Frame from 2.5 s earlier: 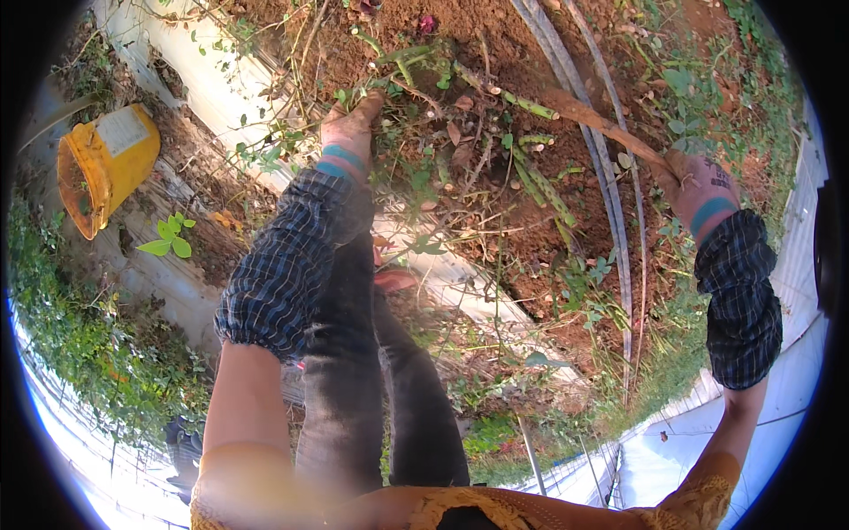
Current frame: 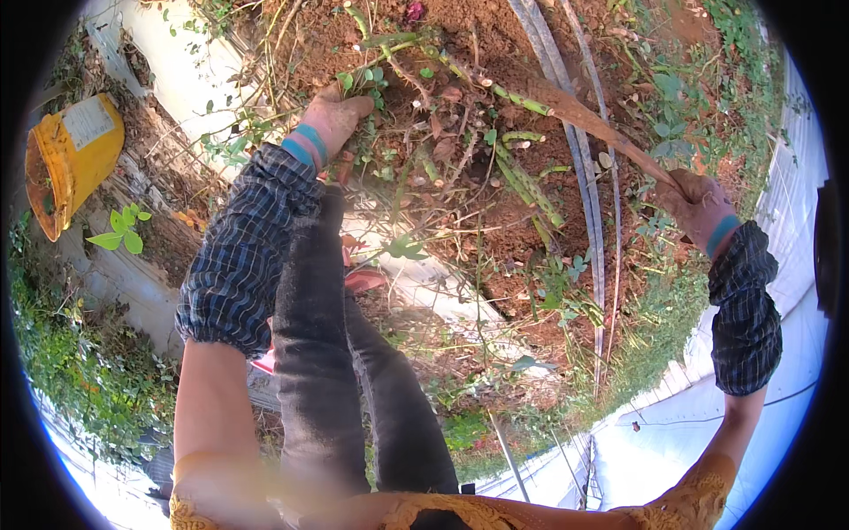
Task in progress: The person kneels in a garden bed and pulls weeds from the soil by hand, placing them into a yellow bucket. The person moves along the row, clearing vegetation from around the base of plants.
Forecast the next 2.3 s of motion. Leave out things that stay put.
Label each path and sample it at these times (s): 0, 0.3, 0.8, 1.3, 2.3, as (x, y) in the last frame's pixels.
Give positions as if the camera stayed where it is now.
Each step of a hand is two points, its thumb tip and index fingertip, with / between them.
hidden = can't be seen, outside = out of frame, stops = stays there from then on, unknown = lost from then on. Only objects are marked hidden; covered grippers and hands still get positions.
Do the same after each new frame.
wooden-handled digging tool: (604, 130) (564, 148) (541, 142) (548, 154) outside
bunch of leafy green weeds: (353, 85) (326, 114) (300, 141) (433, 204) (460, 95)
left hand: (356, 116)/(369, 102) (333, 143)/(341, 125) (286, 109)/(312, 95) (437, 211)/(453, 203) (495, 99)/(506, 95)
right hand: (656, 191)/(658, 191) (611, 198)/(612, 199) (567, 214)/(561, 226) (572, 204)/(570, 221) (568, 38)/(554, 72)

